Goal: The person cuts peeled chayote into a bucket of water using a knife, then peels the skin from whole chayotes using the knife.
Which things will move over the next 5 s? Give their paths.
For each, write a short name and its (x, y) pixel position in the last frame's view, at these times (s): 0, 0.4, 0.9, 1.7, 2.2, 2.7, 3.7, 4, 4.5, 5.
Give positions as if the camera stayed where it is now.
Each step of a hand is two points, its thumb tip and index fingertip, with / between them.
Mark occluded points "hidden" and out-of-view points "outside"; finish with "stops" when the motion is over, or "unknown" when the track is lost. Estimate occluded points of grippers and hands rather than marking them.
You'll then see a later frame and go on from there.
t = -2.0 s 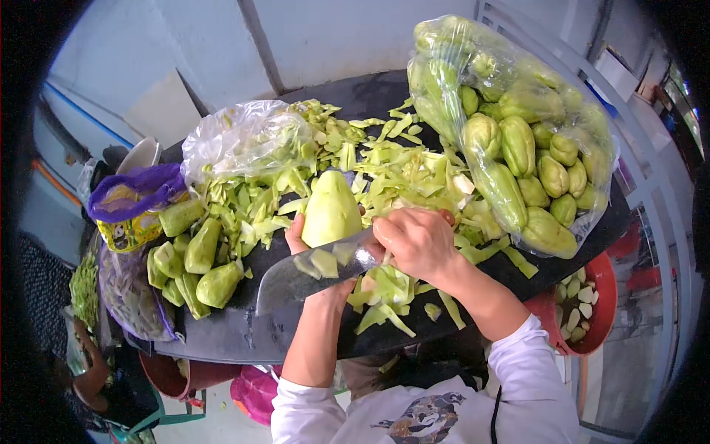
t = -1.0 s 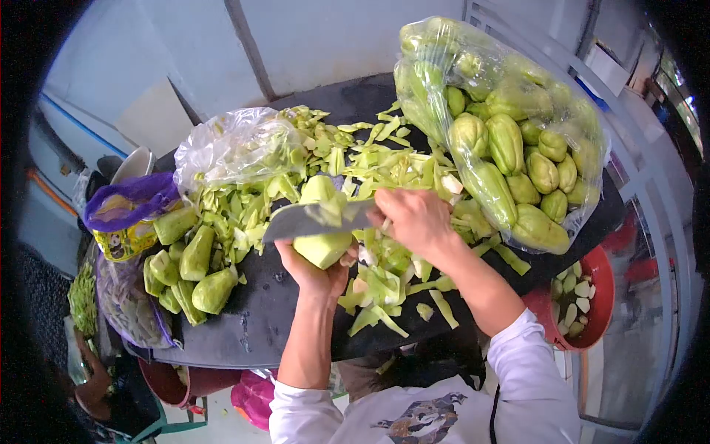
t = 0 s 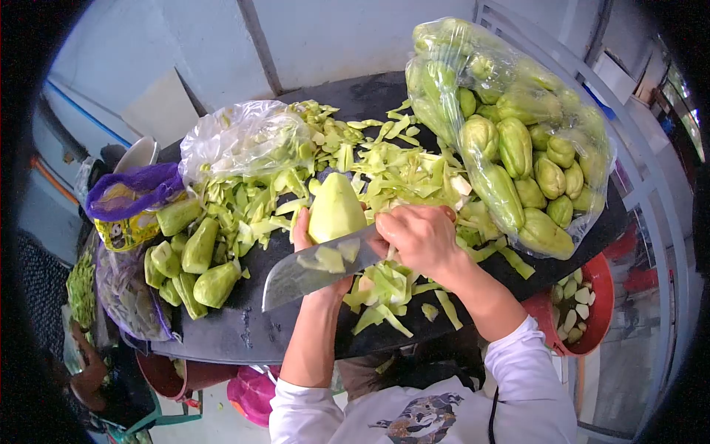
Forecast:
large knife with orange handle: (342, 256) (348, 236) (345, 232) (346, 230) (387, 168) (386, 174) (358, 198) (391, 161) (402, 158) (472, 223)
peeled chayote: (336, 213) (340, 214) (344, 218) (345, 219) (340, 218) (371, 229) (350, 227) (348, 215) (352, 208) (346, 199)
left hand: (293, 213)/(339, 194) (301, 217)/(337, 207) (302, 218)/(340, 206) (302, 216)/(340, 207) (302, 212)/(339, 196) (354, 224)/(366, 187) (320, 212)/(337, 192) (342, 210)/(329, 181) (373, 223)/(370, 181) (372, 211)/(391, 161)
right hand: (375, 235)/(387, 230) (385, 217)/(394, 214) (383, 219)/(394, 220) (389, 212)/(390, 212) (432, 184)/(425, 176) (382, 198)/(406, 195) (400, 197)/(401, 195) (430, 183)/(430, 173) (431, 200)/(438, 189) (493, 258)/(513, 253)

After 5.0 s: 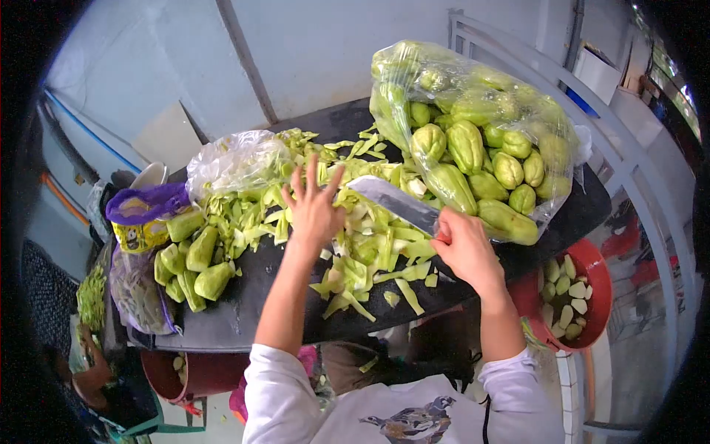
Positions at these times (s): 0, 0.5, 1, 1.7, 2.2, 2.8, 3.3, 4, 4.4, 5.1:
large knife with orange handle: (408, 209) (431, 224) (383, 201) (328, 186) (328, 182) (373, 177) (348, 175) (337, 176) (332, 179) (316, 196)
peeled chayote: (312, 202) (315, 201) (312, 181) (302, 203) (310, 193) (341, 207) (348, 210) (342, 215) (334, 217) (321, 210)
left hand: (332, 210)/(342, 168) (316, 215)/(303, 192) (293, 173)/(312, 168) (273, 200)/(293, 190) (279, 185)/(297, 179) (346, 225)/(341, 191) (352, 221)/(346, 195) (308, 203)/(341, 187) (280, 207)/(329, 187) (265, 213)/(314, 181)
right hand: (434, 239)/(450, 232) (455, 269)/(458, 260) (404, 234)/(401, 224) (334, 222)/(343, 219) (340, 217)/(347, 215) (357, 232)/(368, 204) (348, 232)/(362, 206) (335, 255)/(350, 203) (320, 260)/(346, 209) (319, 253)/(351, 235)

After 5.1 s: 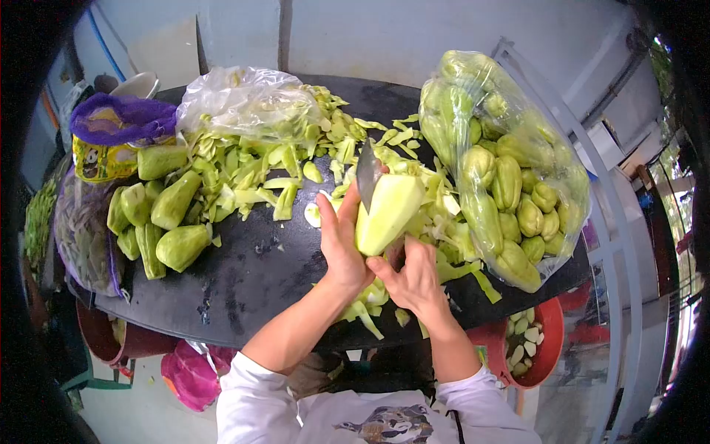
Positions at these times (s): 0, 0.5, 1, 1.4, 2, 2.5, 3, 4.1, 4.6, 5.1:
large knife with orange handle: (369, 186) (357, 183) (351, 194) (347, 194) (345, 214) (366, 228) (409, 193) (373, 179) (357, 190) (353, 182)
peeled chayote: (389, 213) (378, 207) (382, 208) (378, 204) (386, 214) (341, 195) (356, 191) (306, 167) (291, 175) (320, 190)
left hand: (316, 193)/(378, 168) (302, 190)/(364, 163) (308, 176)/(376, 163) (309, 178)/(371, 167) (337, 178)/(386, 175) (321, 173)/(341, 168) (318, 171)/(342, 156) (275, 177)/(301, 136) (250, 150)/(291, 136) (276, 161)/(321, 149)
right hand: (362, 261)/(391, 243) (355, 254)/(386, 250) (365, 243)/(388, 246) (353, 251)/(383, 250) (366, 255)/(399, 252) (363, 270)/(393, 270) (369, 233)/(391, 202) (385, 211)/(391, 210) (374, 222)/(384, 219) (362, 226)/(367, 223)

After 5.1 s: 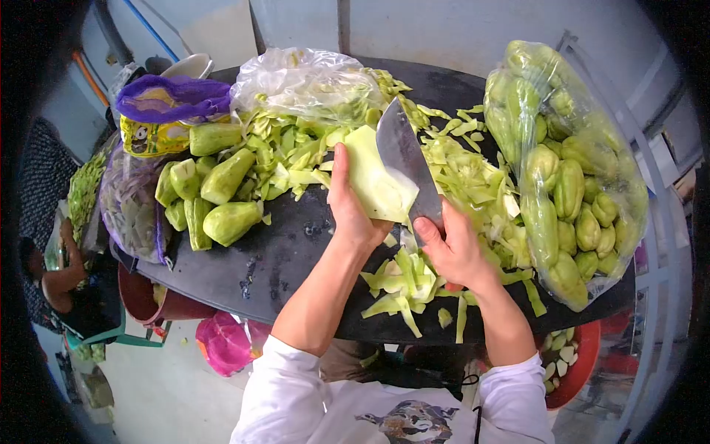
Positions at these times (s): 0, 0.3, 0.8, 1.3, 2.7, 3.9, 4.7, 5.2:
large knife with orange handle: (412, 172) (413, 169) (357, 203) (354, 194) (425, 177) (417, 160) (413, 172) (381, 184)
peeled chayote: (375, 178) (390, 185) (326, 162) (344, 168) (357, 166) (385, 180) (343, 164) (343, 165)
white chayote core wedge: hidden hidden hidden hidden hidden (419, 184) (423, 184) (394, 233)
left hand: (330, 144)/(379, 135) (353, 146)/(409, 147) (276, 162)/(314, 133) (297, 165)/(333, 141) (311, 135)/(366, 126) (358, 156)/(392, 154) (301, 148)/(340, 128) (300, 154)/(337, 132)
right hand: (416, 220)/(423, 217) (415, 220)/(415, 214) (408, 239)/(408, 222) (402, 232)/(402, 217) (437, 211)/(440, 214) (412, 212)/(419, 201) (431, 204)/(448, 213) (418, 221)/(432, 213)

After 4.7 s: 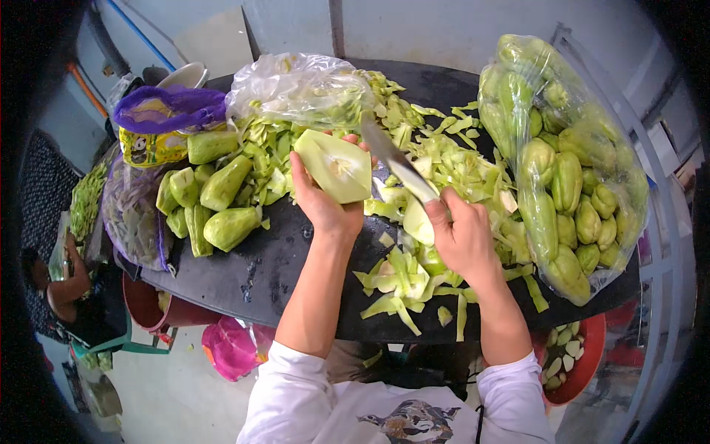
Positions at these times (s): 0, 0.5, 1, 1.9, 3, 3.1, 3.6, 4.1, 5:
large knife with orange handle: (405, 172) (374, 185) (355, 209) (350, 197) (407, 181) (405, 181) (404, 176) (402, 170) (457, 157)
peeled chayote: (335, 166) (335, 168) (324, 170) (350, 175) (339, 172) (339, 172) (356, 181) (371, 189) (341, 168)
white chayote core wedge: (413, 183) (387, 234) stops
left hand: (293, 153)/(331, 131) (292, 158)/(328, 135) (275, 177)/(310, 142) (302, 175)/(338, 148) (283, 154)/(341, 129) (285, 153)/(341, 128) (307, 162)/(357, 142) (325, 166)/(381, 147) (296, 145)/(345, 130)
right hand: (423, 203)/(442, 211) (412, 220)/(426, 212) (396, 236)/(406, 228) (399, 227)/(403, 216) (423, 213)/(426, 219) (421, 213)/(424, 216) (414, 217)/(413, 221) (410, 215)/(404, 225) (447, 191)/(452, 200)

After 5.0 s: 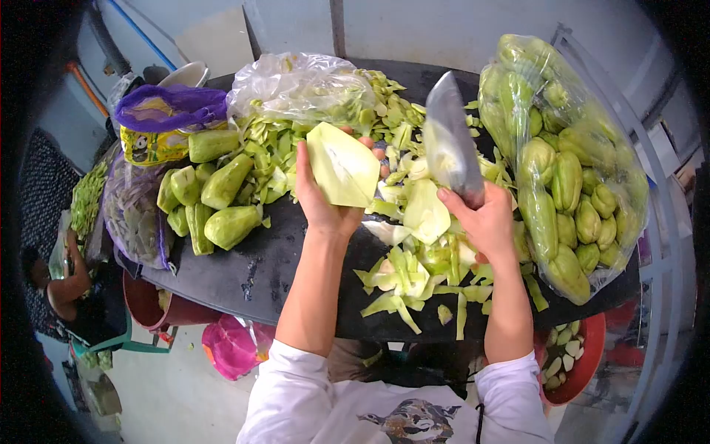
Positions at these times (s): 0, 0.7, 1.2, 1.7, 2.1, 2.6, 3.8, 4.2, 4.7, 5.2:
large knife with orange handle: (457, 155) (441, 169) (466, 157) (528, 165) (606, 283) (597, 379) (466, 223) (460, 216) (456, 199) (445, 194)
peeled chayote: (342, 166) (374, 163) (372, 168) (449, 185) (575, 272) hidden hidden hidden hidden hidden
peeled chayote half: (426, 212) (426, 212) (426, 212) (426, 212) (426, 212) (433, 205) (409, 176) (422, 191) (427, 199) (395, 183)
left hand: (297, 144)/(346, 128) (414, 179)/(381, 132) (353, 144)/(371, 143) (437, 185)/(432, 154) (439, 197)/(436, 171) (449, 233)/(429, 177) (376, 147)/(422, 143) (390, 164)/(426, 159) (400, 174)/(441, 168) (359, 166)/(400, 151)
right hand: (447, 190)/(452, 199) (436, 204)/(451, 199) (434, 209)/(453, 184) (469, 197)/(505, 169) (598, 287)/(602, 266) (575, 360)/(584, 365) (468, 266)/(473, 265) (458, 258)/(457, 254) (453, 245)/(445, 245) (452, 242)/(460, 240)

